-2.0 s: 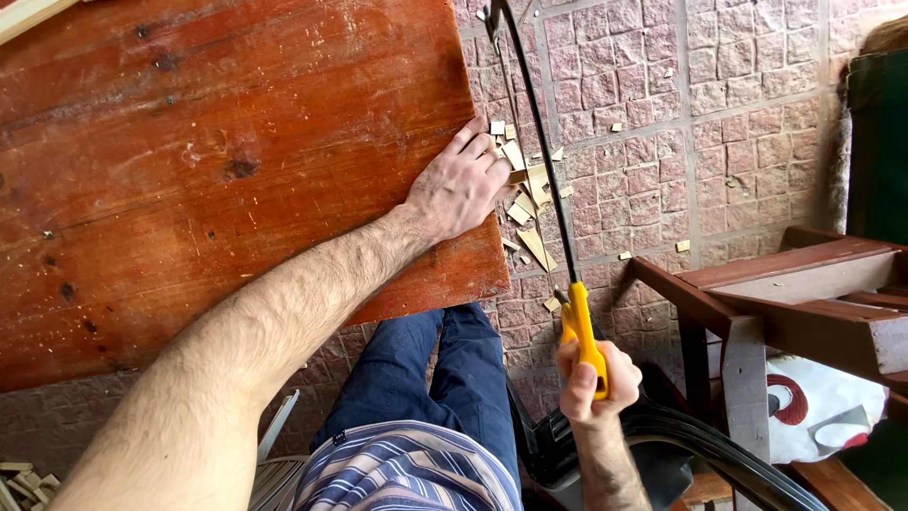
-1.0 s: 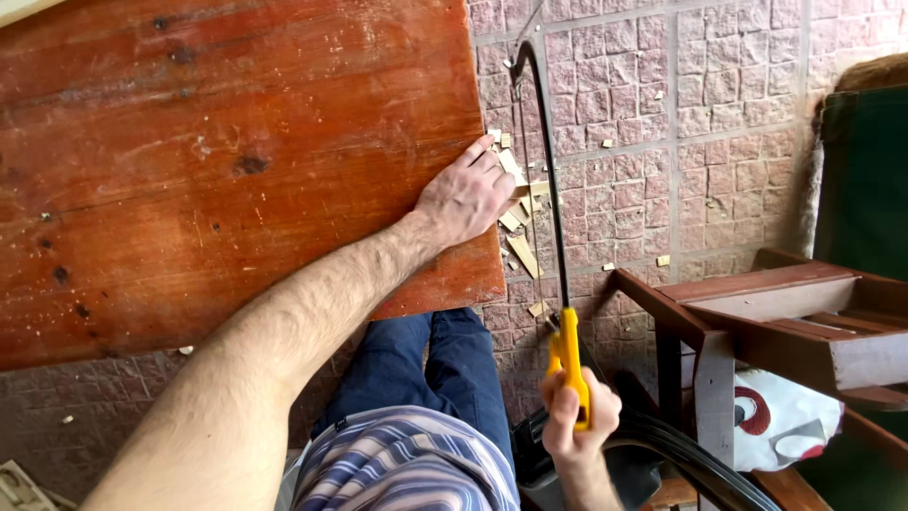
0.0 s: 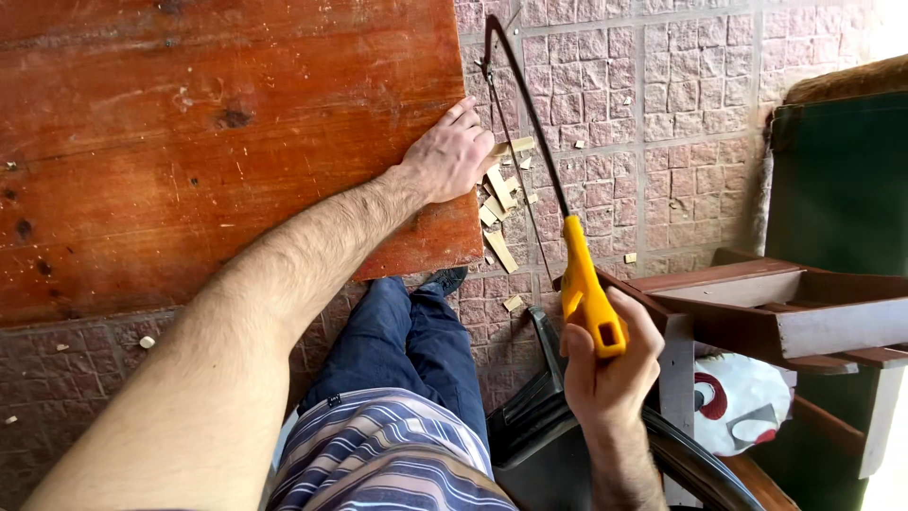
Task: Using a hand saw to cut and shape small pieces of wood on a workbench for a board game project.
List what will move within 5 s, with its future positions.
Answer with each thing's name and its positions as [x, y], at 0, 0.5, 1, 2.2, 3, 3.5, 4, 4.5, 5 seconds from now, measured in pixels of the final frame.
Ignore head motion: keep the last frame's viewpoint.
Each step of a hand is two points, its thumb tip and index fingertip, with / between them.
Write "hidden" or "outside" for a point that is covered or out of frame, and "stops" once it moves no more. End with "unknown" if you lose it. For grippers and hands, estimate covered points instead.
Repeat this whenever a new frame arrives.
hacksaw with yellow handle: [559, 196] [550, 199] [552, 192] [544, 137] [506, 68] [540, 165] [525, 79] [541, 149] [531, 122]
short pale wooden strip: [502, 149] [499, 162] [501, 164] [515, 171] [510, 163] [515, 172] stops
left hand: [502, 158]/[479, 158] [495, 166]/[473, 168] [489, 156]/[476, 167] [507, 175]/[496, 169] [499, 162]/[491, 168] [509, 179]/[495, 167] [505, 169]/[495, 159] [497, 167]/[488, 177] [493, 169]/[488, 180]
right hand: [580, 331]/[616, 299] [580, 331]/[585, 305] [579, 314]/[596, 280] [575, 231]/[592, 205] [519, 142]/[529, 144] [566, 260]/[588, 245] [531, 137]/[549, 129] [574, 229]/[591, 219] [555, 191]/[567, 178]

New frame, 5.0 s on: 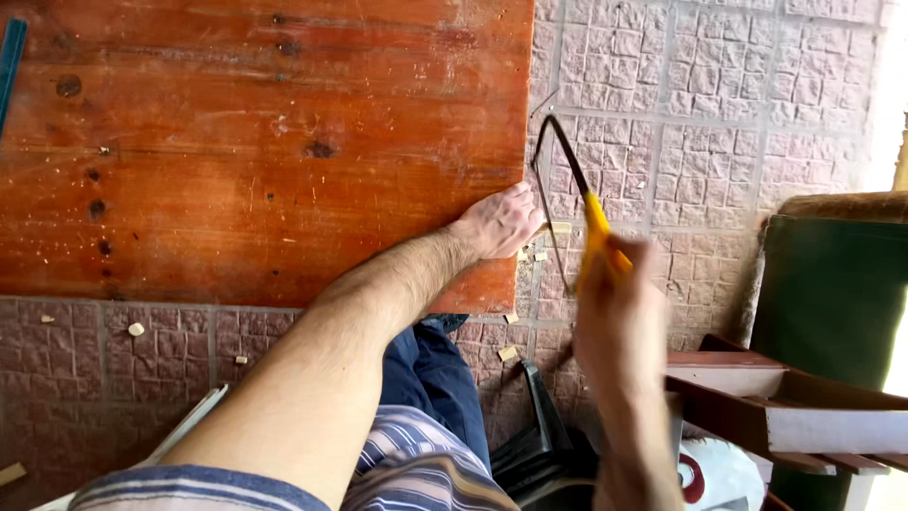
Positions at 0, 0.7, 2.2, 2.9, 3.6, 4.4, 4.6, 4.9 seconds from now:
hacksaw with yellow handle: [586, 194] [580, 197] [586, 240] [591, 240] [587, 242] [578, 322] [590, 332] [592, 332]
left hand: [529, 222]/[521, 231] [536, 229]/[523, 221] [540, 224]/[526, 225] [542, 223]/[528, 227] [546, 220]/[526, 226] [549, 243]/[531, 229] [555, 252]/[538, 230] [559, 254]/[542, 229]
right hand: [598, 256]/[608, 247] [598, 254]/[602, 245] [599, 329]/[621, 324] [601, 323]/[623, 318] [597, 333]/[612, 322] [589, 445]/[588, 441] [601, 462]/[597, 460] [610, 463]/[607, 463]

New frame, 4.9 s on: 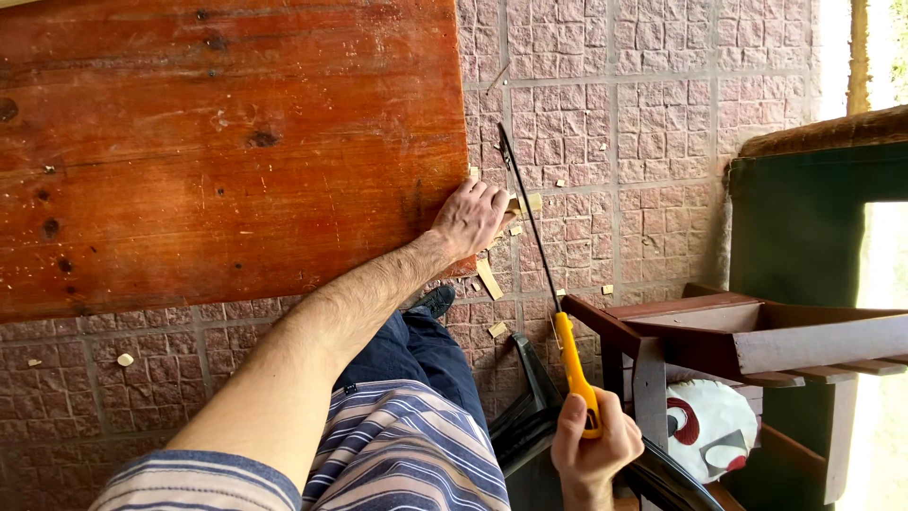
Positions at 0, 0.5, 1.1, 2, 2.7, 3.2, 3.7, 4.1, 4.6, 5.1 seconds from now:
hacksaw with yellow handle: [549, 281] [681, 247] [523, 204] [516, 232] [530, 222] [503, 152] [532, 231] [509, 174] stops
short pale wooden strip: [512, 206] [518, 204] [477, 199] [487, 216] [496, 211] stops
left hand: [518, 218]/[498, 198] [522, 216]/[505, 197] [487, 218]/[476, 204] [485, 226]/[469, 212] [491, 210]/[477, 214] [490, 212]/[478, 204] stops
right hand: [578, 398]/[579, 401] [663, 452]/[642, 439] [538, 318]/[522, 332] [522, 338]/[508, 359] [556, 313]/[569, 291] [516, 201]/[520, 195] [563, 317]/[580, 295] [523, 229]/[538, 226] [504, 215]/[522, 204] [516, 221]/[528, 217]

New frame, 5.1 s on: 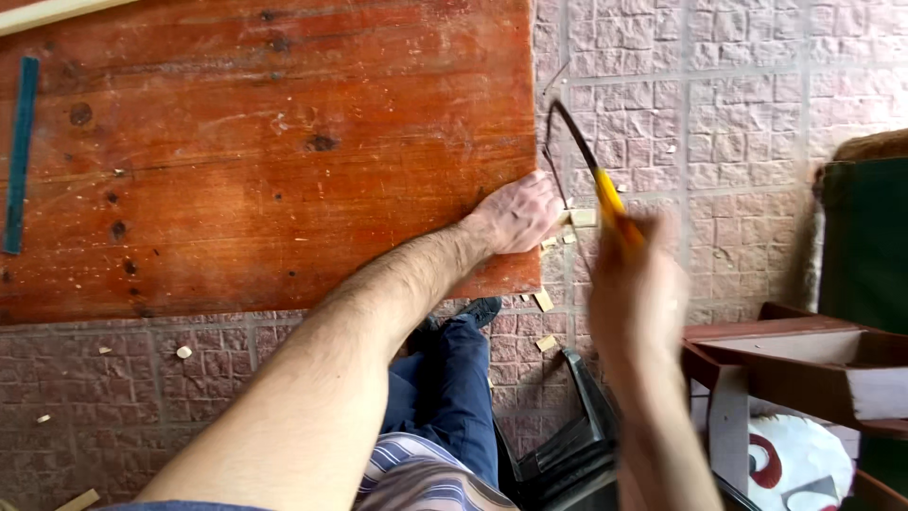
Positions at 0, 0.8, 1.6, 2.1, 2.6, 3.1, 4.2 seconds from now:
hacksaw with yellow handle: [594, 172] [618, 305] [713, 225] [550, 112] [502, 153] [478, 125] [499, 163]
short pale wooden strip: [565, 217] [554, 224] [538, 199] [408, 151] [314, 160] [274, 124] [385, 161]
left hand: [563, 226]/[550, 211] [560, 214]/[539, 222] [548, 214]/[553, 188] [414, 170]/[419, 136] [306, 146]/[317, 126] [264, 147]/[255, 116] [358, 162]/[352, 153]
right hand: [603, 233]/[616, 229] [642, 353]/[667, 346] [747, 310]/[769, 301] [642, 236]/[604, 241] [563, 253]/[540, 251] [483, 221]/[528, 201] [524, 249]/[568, 265]

